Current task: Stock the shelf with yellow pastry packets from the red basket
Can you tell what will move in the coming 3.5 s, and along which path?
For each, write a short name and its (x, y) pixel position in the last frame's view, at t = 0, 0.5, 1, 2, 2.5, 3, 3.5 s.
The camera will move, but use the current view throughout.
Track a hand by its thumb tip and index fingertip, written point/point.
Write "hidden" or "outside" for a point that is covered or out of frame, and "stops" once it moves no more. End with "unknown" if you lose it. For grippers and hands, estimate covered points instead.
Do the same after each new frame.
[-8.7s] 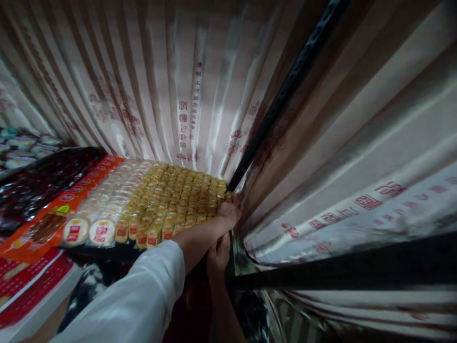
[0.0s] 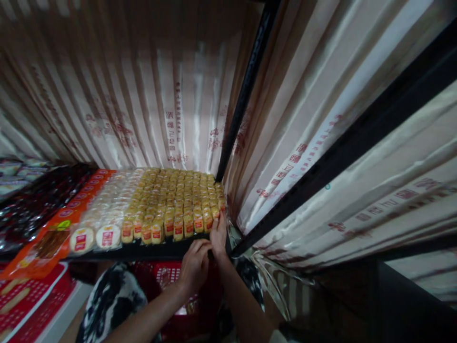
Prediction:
left hand: (204, 253)/(214, 247) (192, 273)/(204, 271) (191, 283)/(203, 282) (202, 260)/(212, 248) (209, 243)/(211, 231) stops

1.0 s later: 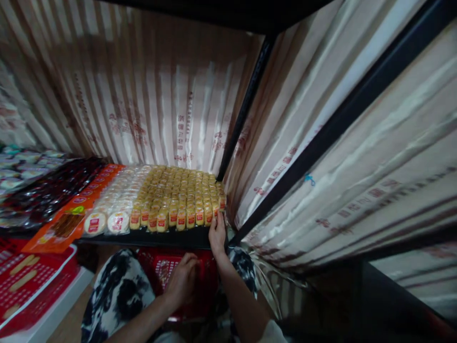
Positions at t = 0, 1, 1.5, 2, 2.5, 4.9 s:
left hand: (193, 265)/(203, 265) (202, 247)/(212, 237) (209, 234)/(211, 224) stops

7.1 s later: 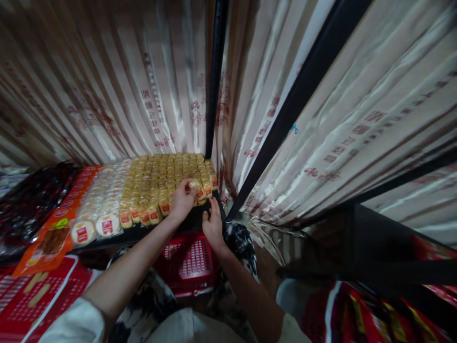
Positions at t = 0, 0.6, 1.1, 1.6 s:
yellow pastry packet: (196, 188) (216, 181) (214, 181) (214, 177)
left hand: (195, 188)/(195, 181) (215, 182)/(219, 175) (216, 181)/(219, 182) (215, 182)/(217, 181)
right hand: (206, 213)/(210, 198) (204, 209)/(205, 196) (210, 208)/(212, 195) (212, 199)/(217, 185)

